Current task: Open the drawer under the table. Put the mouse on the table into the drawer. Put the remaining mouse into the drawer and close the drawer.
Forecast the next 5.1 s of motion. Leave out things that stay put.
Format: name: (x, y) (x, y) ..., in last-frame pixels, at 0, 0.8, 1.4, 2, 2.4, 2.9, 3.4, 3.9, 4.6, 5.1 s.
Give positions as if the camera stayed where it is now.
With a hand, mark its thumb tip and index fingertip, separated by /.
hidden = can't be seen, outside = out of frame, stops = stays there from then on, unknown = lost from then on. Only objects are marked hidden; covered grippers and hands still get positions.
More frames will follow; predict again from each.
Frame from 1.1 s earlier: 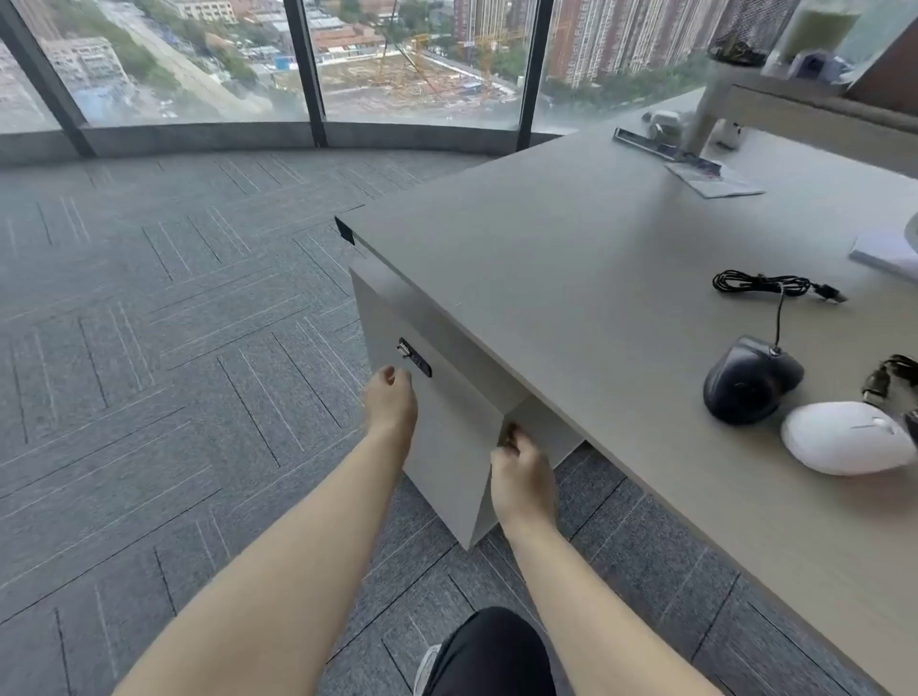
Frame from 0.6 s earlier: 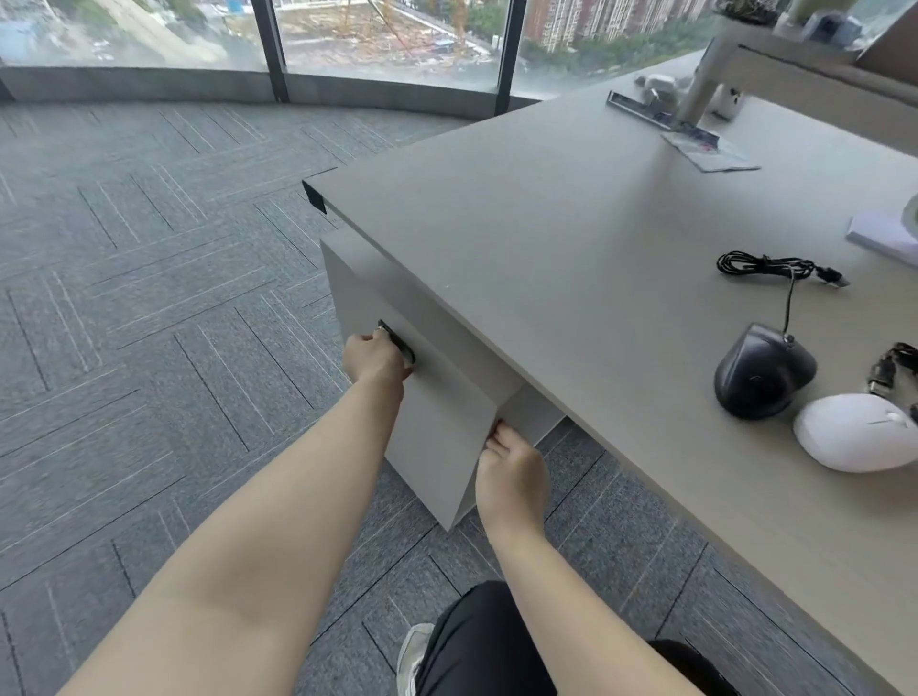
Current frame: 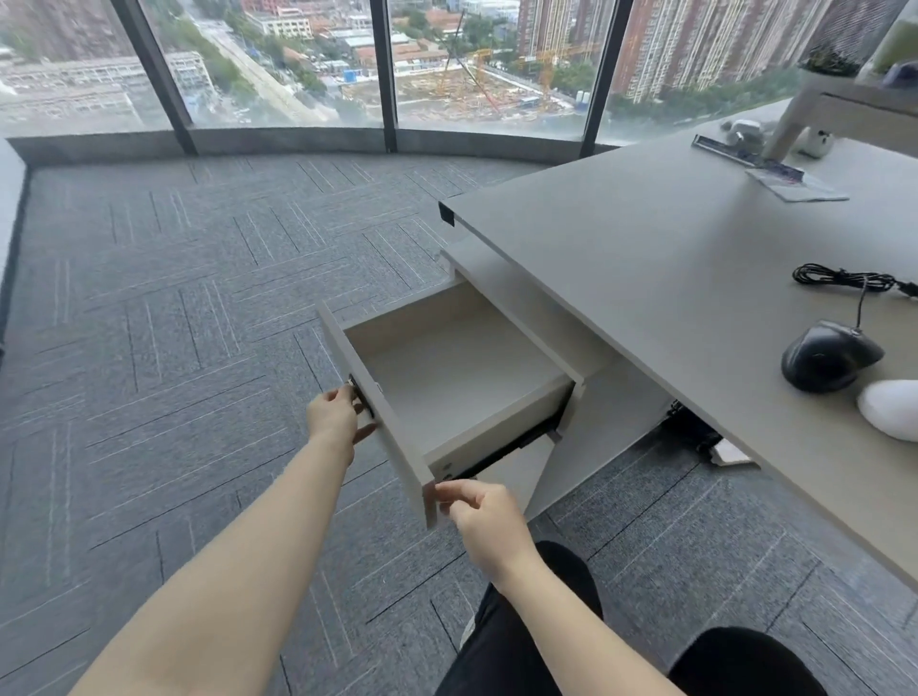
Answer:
grey desk drawer: (438, 385) (410, 399) stops
rounded black wired mouse: (829, 356) (829, 356) (847, 350) (719, 231) (441, 236) (418, 378) (419, 399) stops
rounded white wireless mouse: (892, 409) (892, 409) (891, 403) (873, 342) (548, 304) (507, 359) (485, 390) stops
long black wired mouse: outside outside outside outside outside hidden hidden hidden outside (683, 222)
left hand: (349, 388)/(358, 390) (344, 336)/(351, 317) (866, 374)/(891, 337) (755, 247)/(727, 203) (465, 246)/(435, 207) (429, 382)/(416, 361) (430, 334)/(432, 318) outside/(915, 350) outside (741, 259)/(742, 178)
right hand: (455, 508)/(428, 494) (531, 429)/(506, 412) outside/(904, 362) (857, 365)/(874, 315) (536, 318)/(543, 276) (476, 389)/(477, 359) (503, 326)/(491, 301) outside outside (824, 321)/(892, 258)

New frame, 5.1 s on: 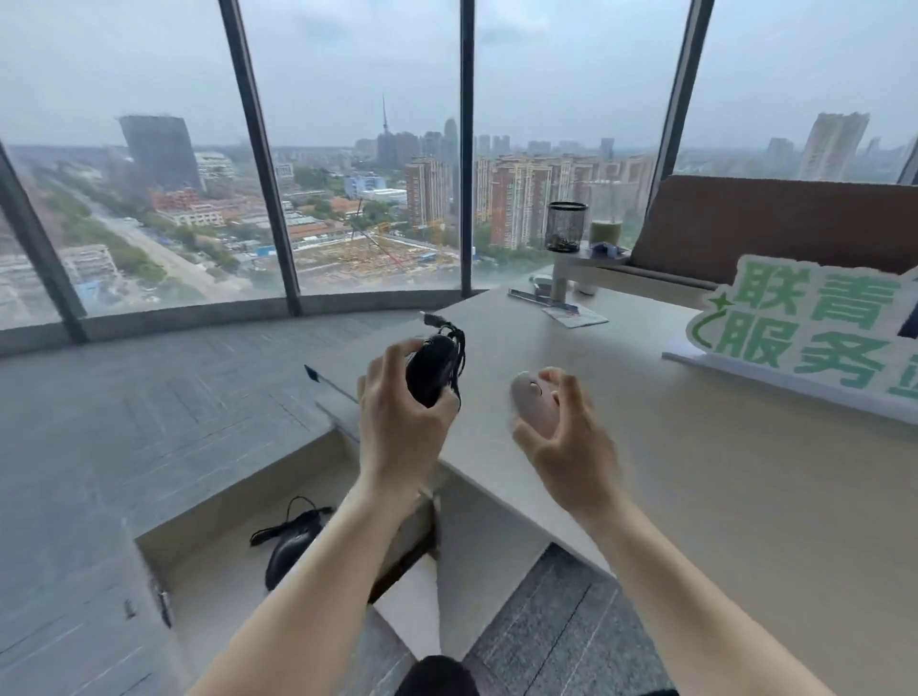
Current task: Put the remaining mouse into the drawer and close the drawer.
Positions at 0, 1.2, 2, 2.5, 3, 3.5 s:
grey desk drawer: (273, 560) (273, 560) (259, 560) (316, 511) (358, 472) (374, 463)
long black wired mouse: (432, 369) (227, 613) (210, 616) (210, 616) hidden hidden
flat white wireless mouse: (535, 403) (307, 564) (292, 576) (292, 576) hidden hidden
left hand: (447, 390)/(431, 346) (225, 534)/(224, 518) (133, 652)/(166, 630) (260, 556)/(282, 540) (350, 496)/(358, 484) (372, 484)/(379, 473)
right hand: (514, 418)/(538, 375) (311, 530)/(313, 519) outside (309, 597)/(330, 599) (399, 526)/(450, 514) (420, 506)/(451, 504)

